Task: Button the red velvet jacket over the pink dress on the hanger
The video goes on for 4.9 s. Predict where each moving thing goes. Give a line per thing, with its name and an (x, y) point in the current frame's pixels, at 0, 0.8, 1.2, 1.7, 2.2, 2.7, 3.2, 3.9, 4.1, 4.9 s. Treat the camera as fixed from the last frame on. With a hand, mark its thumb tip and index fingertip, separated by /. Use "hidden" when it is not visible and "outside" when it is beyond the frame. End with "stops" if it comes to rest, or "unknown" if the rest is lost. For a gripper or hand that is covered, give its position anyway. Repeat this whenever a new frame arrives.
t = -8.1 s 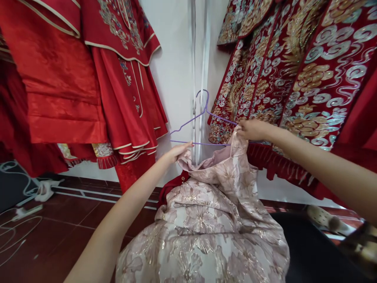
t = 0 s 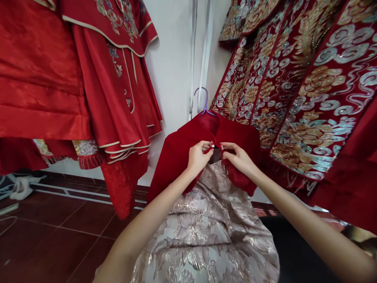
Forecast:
red velvet jacket: (209, 145) (210, 145) (211, 147) (212, 148) (208, 150) (212, 151) (210, 153) stops
right hand: (223, 153)/(220, 144) (217, 145)/(217, 143) (219, 148)/(219, 145) (217, 148)/(222, 141) (210, 175)/(225, 148) (230, 168)/(226, 158) (209, 181)/(206, 173) (194, 164)/(189, 160) (193, 163)/(188, 160) (191, 164)/(187, 162)

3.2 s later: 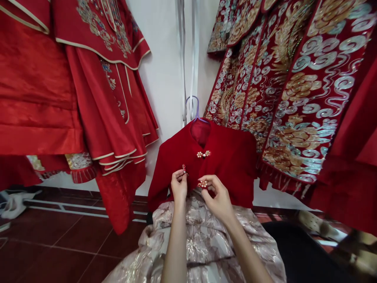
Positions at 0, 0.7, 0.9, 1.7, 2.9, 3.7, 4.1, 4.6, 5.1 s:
left hand: (184, 173)/(182, 170) (183, 174)/(182, 169) (183, 175)/(182, 169) (183, 173)/(183, 170) (193, 204)/(187, 188) (196, 201)/(198, 193) (193, 199)/(196, 193) (197, 197)/(196, 193) (198, 195)/(197, 194)
right hand: (204, 189)/(201, 181) (190, 172)/(184, 168) (189, 171)/(184, 167) (187, 172)/(183, 170) (214, 199)/(211, 199) (203, 200)/(199, 194) (198, 201)/(201, 197) (200, 192)/(202, 192) (198, 192)/(200, 190)

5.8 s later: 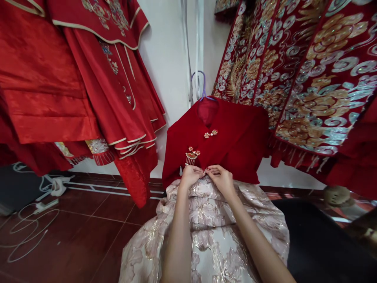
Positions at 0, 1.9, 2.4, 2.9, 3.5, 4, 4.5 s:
left hand: (206, 175)/(206, 174) (268, 251)/(252, 223) (262, 248)/(250, 229) (259, 247)/(248, 227) (259, 248)/(250, 228) stops

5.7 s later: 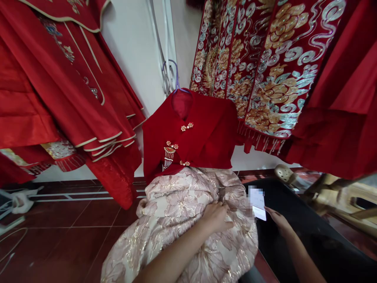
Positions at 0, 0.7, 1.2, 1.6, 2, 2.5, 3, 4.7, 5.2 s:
right hand: (263, 207)/(263, 208) (253, 204)/(267, 201) (251, 203)/(266, 199) (251, 202)/(264, 197) (248, 201)/(262, 194) (251, 203)/(265, 195) (250, 202)/(265, 197) unknown

